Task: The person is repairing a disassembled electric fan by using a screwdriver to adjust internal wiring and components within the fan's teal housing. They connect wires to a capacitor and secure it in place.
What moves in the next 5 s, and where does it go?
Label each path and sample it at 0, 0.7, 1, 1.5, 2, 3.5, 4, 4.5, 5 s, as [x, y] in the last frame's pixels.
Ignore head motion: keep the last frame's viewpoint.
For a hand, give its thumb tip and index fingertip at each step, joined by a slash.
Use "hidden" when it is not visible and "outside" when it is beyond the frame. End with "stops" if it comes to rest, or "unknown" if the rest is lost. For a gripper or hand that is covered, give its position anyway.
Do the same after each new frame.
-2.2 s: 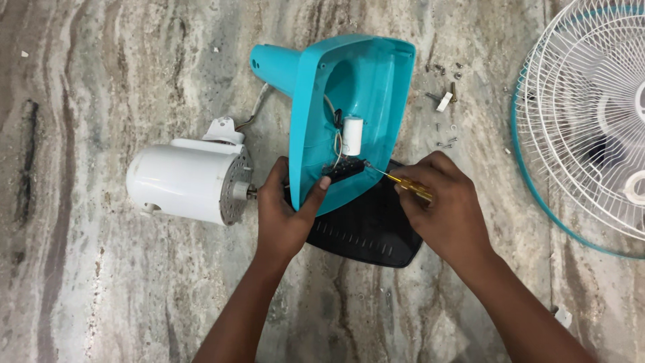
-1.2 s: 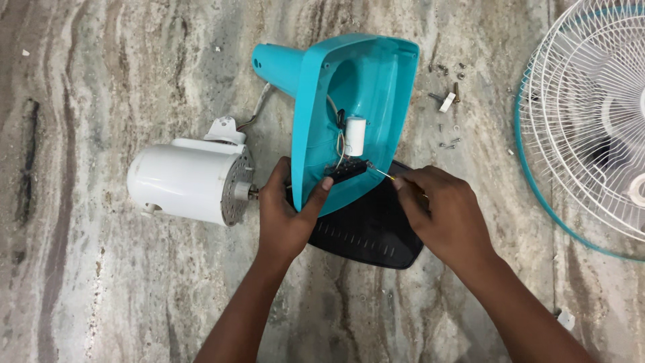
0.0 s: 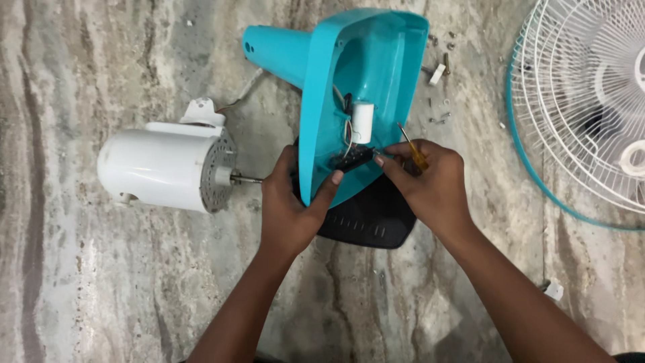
teal fan base housing: [358, 99] [358, 101] [343, 92] [346, 88] [362, 103] [297, 87] [296, 88] [292, 85] [289, 82]
yellow-handled screwdriver: [415, 153] [433, 142] [427, 141] [426, 135] [424, 137] [350, 157] [402, 83] [413, 12] outside
white cylindrical capacitor: [362, 123] [364, 125] [352, 112] hidden hidden [311, 106] [311, 103] [307, 94] [306, 89]
black push-button switch block: [354, 159] [355, 163] [347, 150] hidden hidden [305, 143] [307, 140] [309, 133] [308, 128]
white fan motor: [165, 168] [165, 168] [165, 168] [174, 177] [179, 162] [195, 145] stops
left hand: [337, 171]/[320, 158] [337, 174]/[321, 162] [327, 162]/[308, 160] [314, 174]/[297, 157] [306, 184]/[297, 159] [292, 157]/[267, 151] [294, 154]/[269, 149] [293, 147]/[272, 143] [293, 143]/[270, 132]
right hand: [381, 160]/[389, 155] [399, 148]/[400, 146] [399, 148]/[401, 145] [402, 141]/[399, 140] [401, 141]/[397, 140] [361, 159]/[360, 154] [400, 96]/[402, 82] [411, 31]/[410, 24] [416, 14]/[418, 11]

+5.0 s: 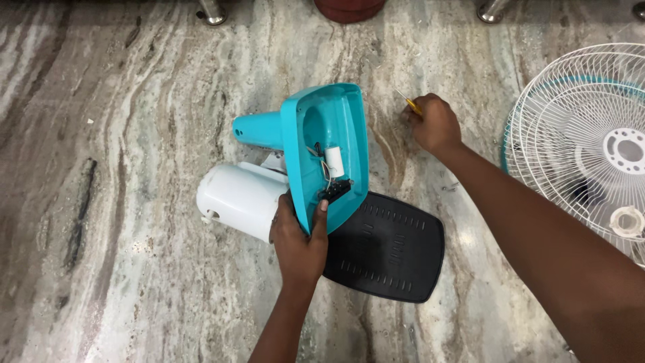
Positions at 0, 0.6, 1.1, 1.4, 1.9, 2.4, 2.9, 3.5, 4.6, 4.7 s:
teal fan base housing: [322, 156] [322, 156] [344, 161] [362, 176] [381, 197] [378, 199] [362, 197] [360, 199] [367, 223] [363, 211]
yellow-handled screwdriver: [412, 105] [416, 111] [488, 215] [482, 257] [396, 264] [428, 264] [404, 233] [409, 202] [433, 251] [427, 256]
white cylindrical capacitor: [335, 161] [335, 162] [354, 170] [373, 187] [391, 210] [389, 212] [391, 244] [391, 236] [404, 299] [404, 299]
black push-button switch block: [336, 191] [336, 194] [356, 208] [374, 222] [384, 240] [400, 248] [382, 284] [366, 287] [390, 313] [390, 313]
left hand: [324, 202]/[305, 195] [315, 200]/[308, 205] [299, 209]/[310, 192] [324, 223]/[331, 208] [341, 243]/[345, 225] [329, 237]/[332, 243] [326, 243]/[317, 225] [333, 252]/[322, 227] [360, 197]/[352, 161] [342, 195]/[353, 150]
right hand: [408, 117]/[409, 115] [409, 125]/[409, 123] [458, 213]/[450, 213] [439, 244]/[446, 223] [386, 256]/[384, 232] [405, 260]/[399, 238] [380, 243]/[396, 228] [367, 224]/[383, 191] [440, 232]/[408, 226] [428, 230]/[397, 223]

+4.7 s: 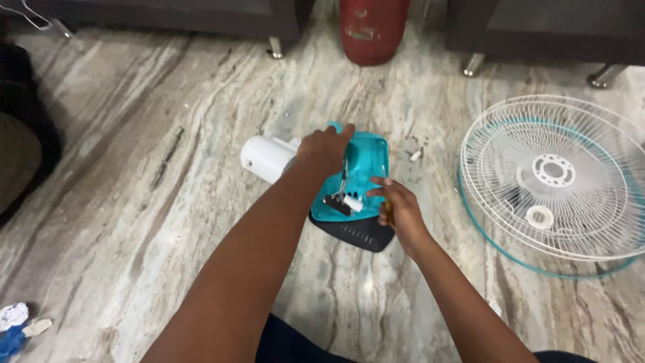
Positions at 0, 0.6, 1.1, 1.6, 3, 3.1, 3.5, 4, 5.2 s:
teal fan base housing: [351, 175] [349, 170] [359, 169] [356, 182] [366, 180] [368, 183] [363, 182] stops
yellow-handled screwdriver: [388, 205] [388, 191] [385, 199] [376, 212] [401, 206] [403, 206] [407, 205] [405, 207] [403, 210]
white cylindrical capacitor: [353, 204] [353, 204] [353, 204] [366, 200] [361, 155] [362, 156] [363, 158] stops
black push-button switch block: [338, 206] [338, 206] [338, 206] [338, 206] [360, 206] [362, 208] [363, 209] [358, 211] [351, 212]
left hand: [337, 160]/[348, 131] [323, 161]/[339, 125] [343, 158]/[353, 122] [344, 162]/[316, 135] [354, 198]/[351, 193] [356, 201]/[353, 197] [357, 202]/[350, 195] stops
right hand: [388, 181]/[371, 182] [380, 197]/[376, 189] [371, 207]/[370, 196] [362, 224]/[370, 205] [383, 205]/[383, 192] stops

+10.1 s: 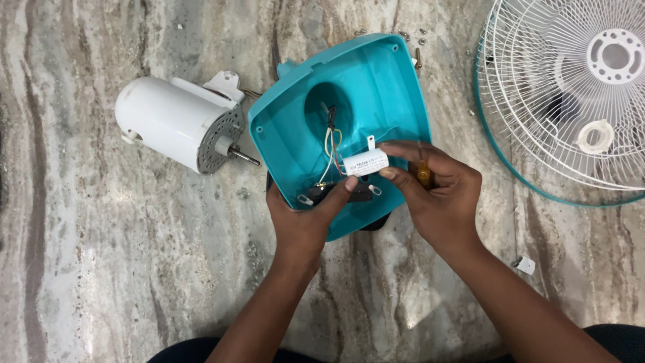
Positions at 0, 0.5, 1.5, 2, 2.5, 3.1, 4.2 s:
teal fan base housing: [340, 132] [342, 128] [329, 114] [333, 120] [329, 117] [329, 132] [341, 122]
yellow-handled screwdriver: [423, 169] [423, 163] [420, 176] [420, 168] [453, 154] [413, 165] [410, 154]
white cylindrical capacitor: [366, 162] [365, 155] [359, 154] [358, 151] [377, 140] [354, 173] [363, 150]
black push-button switch block: [338, 193] [339, 184] [325, 179] [332, 194] [346, 166] [323, 192] hidden
left hand: [352, 181]/[327, 155] [345, 177]/[312, 144] [325, 177]/[311, 175] [343, 187]/[325, 171] [324, 181]/[303, 142] [318, 176]/[302, 150] [368, 176]/[368, 171]
right hand: [385, 170]/[385, 148] [385, 163]/[387, 139] [375, 173]/[381, 151] [375, 169]/[380, 148] [395, 157]/[401, 133] [366, 183]/[368, 166] [379, 156]/[371, 136]

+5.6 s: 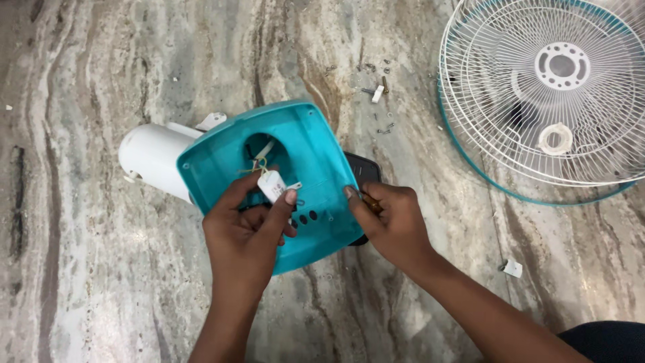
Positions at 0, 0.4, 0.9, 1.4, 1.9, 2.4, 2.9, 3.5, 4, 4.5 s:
teal fan base housing: [272, 185] [276, 183] [275, 177] [280, 173] [273, 176] [272, 177] [270, 175] [268, 174] [267, 173] [276, 185]
yellow-handled screwdriver: [369, 201] [374, 200] [375, 199] [379, 198] [376, 198] [375, 198] [374, 198] [374, 201] [374, 201] [401, 174]
white cylindrical capacitor: [273, 187] [276, 193] [282, 187] [287, 189] [281, 185] [282, 187] [274, 176] [274, 174] [272, 175] [268, 178]
left hand: [292, 197]/[275, 172] [288, 200]/[260, 177] [306, 207]/[279, 174] [291, 210]/[280, 170] [284, 197]/[275, 159] [283, 199]/[280, 160] [280, 203]/[298, 174] [295, 186]/[293, 179] [293, 185]/[291, 181] [286, 195]/[289, 180]
right hand: [348, 197]/[361, 215] [351, 192]/[365, 214] [351, 193]/[373, 220] [353, 190]/[364, 213] [351, 191]/[365, 215] [352, 193]/[363, 217] [349, 193]/[364, 217] [349, 196]/[370, 222] [343, 200]/[357, 216] [391, 182]/[386, 165]

